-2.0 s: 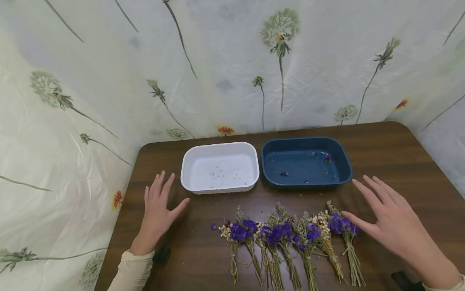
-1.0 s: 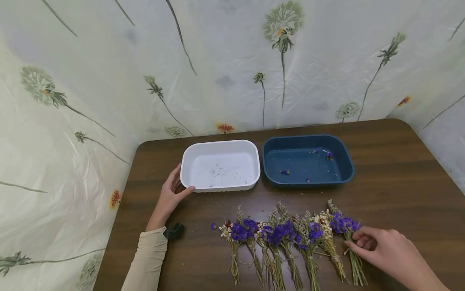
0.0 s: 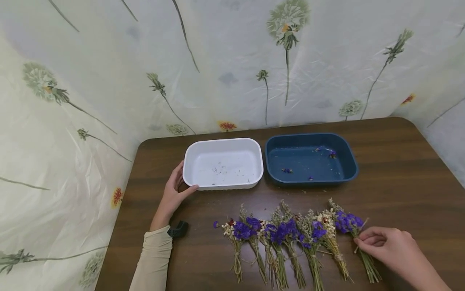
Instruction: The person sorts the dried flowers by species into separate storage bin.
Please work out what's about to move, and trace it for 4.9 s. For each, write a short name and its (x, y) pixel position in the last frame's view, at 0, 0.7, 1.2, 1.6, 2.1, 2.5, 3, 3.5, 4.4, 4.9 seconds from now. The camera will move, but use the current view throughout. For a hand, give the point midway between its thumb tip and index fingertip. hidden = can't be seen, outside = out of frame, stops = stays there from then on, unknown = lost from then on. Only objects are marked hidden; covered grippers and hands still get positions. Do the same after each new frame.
purple dried flower bouquet: (356, 236) (355, 230) (358, 230) (346, 217) (321, 196) (301, 182) (276, 170) (253, 160) (220, 161) (215, 164)
right hand: (361, 238) (361, 232) (365, 231) (355, 219) (331, 200) (312, 187) (287, 175) (263, 164) (231, 162) (228, 164)

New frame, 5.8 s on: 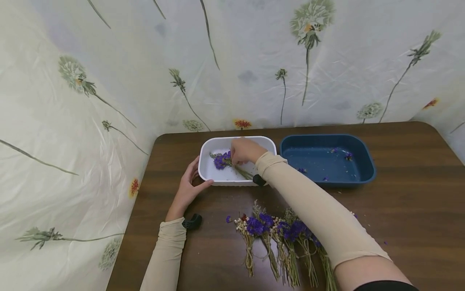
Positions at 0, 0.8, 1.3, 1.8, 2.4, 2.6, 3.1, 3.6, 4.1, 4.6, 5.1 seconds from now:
purple dried flower bouquet: (303, 242) (303, 242) (303, 242) (303, 242) (303, 242) (303, 242) (302, 241) (301, 239) (303, 239) (305, 236) (304, 218)
right hand: (243, 162) (244, 148) (257, 152) (278, 169) (299, 207) (303, 219) (311, 243) (309, 245) (312, 243) (315, 240) (313, 220)

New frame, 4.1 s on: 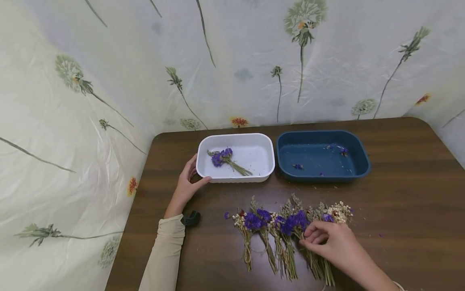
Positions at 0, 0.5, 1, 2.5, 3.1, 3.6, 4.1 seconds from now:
purple dried flower bouquet: (300, 234) (302, 231) (300, 213) (255, 155) (242, 150) (240, 156) (241, 158)
right hand: (308, 237) (312, 233) (309, 214) (264, 157) (251, 152) (251, 157) (255, 160)

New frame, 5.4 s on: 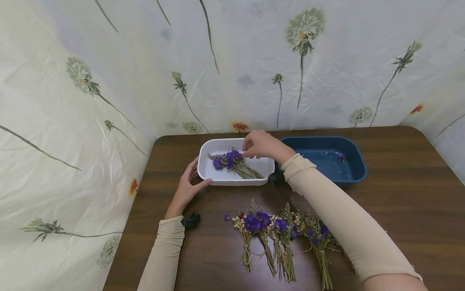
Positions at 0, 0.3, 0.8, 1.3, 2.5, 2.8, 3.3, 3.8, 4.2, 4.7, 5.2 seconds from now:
purple dried flower bouquet: (286, 238) (286, 238) (286, 238) (286, 238) (286, 238) (285, 238) (284, 238) (287, 237) (289, 235) (290, 225) (287, 210)
right hand: (252, 155) (256, 157) (270, 164) (284, 184) (294, 238) (293, 244) (294, 245) (296, 243) (298, 240) (300, 229) (297, 213)

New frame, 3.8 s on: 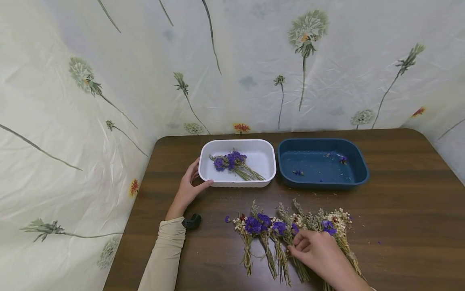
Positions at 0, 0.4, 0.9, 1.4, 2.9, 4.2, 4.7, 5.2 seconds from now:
purple dried flower bouquet: (288, 239) (291, 237) (292, 227) (289, 212) (265, 157) (248, 160) stops
right hand: (298, 245) (300, 242) (302, 231) (298, 215) (274, 162) (257, 161) stops

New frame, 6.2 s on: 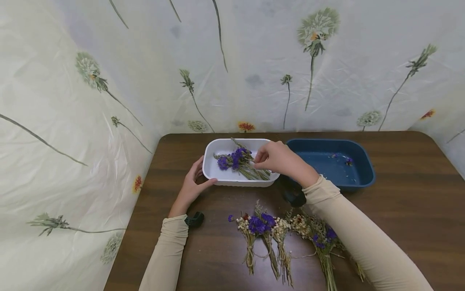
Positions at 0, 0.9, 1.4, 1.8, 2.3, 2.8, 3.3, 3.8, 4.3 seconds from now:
right hand: (263, 165) (274, 203) (276, 230) (275, 242) (275, 244) (277, 241) (275, 241) (277, 239) (277, 236)

